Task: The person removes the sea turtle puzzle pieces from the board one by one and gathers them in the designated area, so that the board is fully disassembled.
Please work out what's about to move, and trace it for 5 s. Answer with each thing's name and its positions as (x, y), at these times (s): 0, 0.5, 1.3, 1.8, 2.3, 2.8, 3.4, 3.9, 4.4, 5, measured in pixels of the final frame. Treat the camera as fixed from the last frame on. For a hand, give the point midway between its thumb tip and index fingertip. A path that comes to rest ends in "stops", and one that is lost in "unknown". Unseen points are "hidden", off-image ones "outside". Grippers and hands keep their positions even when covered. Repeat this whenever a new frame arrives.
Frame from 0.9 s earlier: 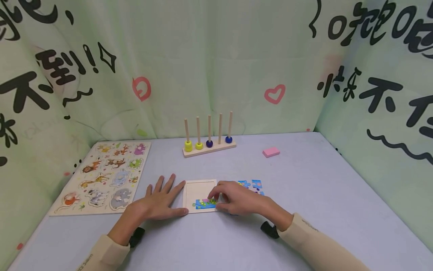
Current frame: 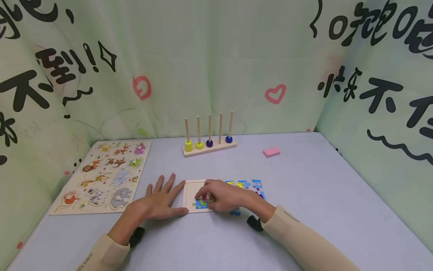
light blue jigsaw piece: (201, 204) (200, 204) (200, 204) (200, 203) (200, 203) (201, 203) (215, 200) (242, 206) (248, 210) (248, 210)
right hand: (208, 201) (209, 201) (208, 201) (208, 201) (207, 200) (209, 200) (223, 197) (249, 204) (255, 208) (255, 209)

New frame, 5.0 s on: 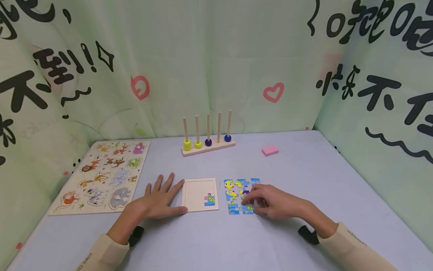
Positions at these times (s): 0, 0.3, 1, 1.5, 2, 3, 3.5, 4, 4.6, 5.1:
pink, green and blue jigsaw piece: (210, 200) (210, 200) (210, 200) (210, 200) (209, 201) (209, 201) (208, 201) (209, 201) (214, 199) (240, 198)
right hand: (253, 207) (254, 207) (244, 202) (221, 200) (214, 203) (214, 204) (214, 202) (215, 203) (220, 200) (243, 202)

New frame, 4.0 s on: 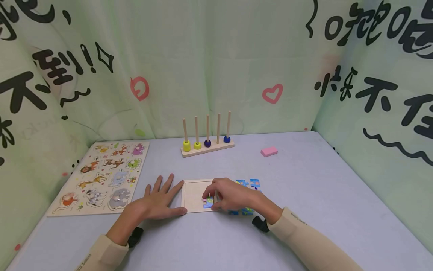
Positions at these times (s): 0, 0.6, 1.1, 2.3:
pink, green and blue jigsaw piece: (208, 202) (214, 200) (240, 198) (262, 208)
right hand: (214, 203) (219, 201) (242, 202) (266, 209)

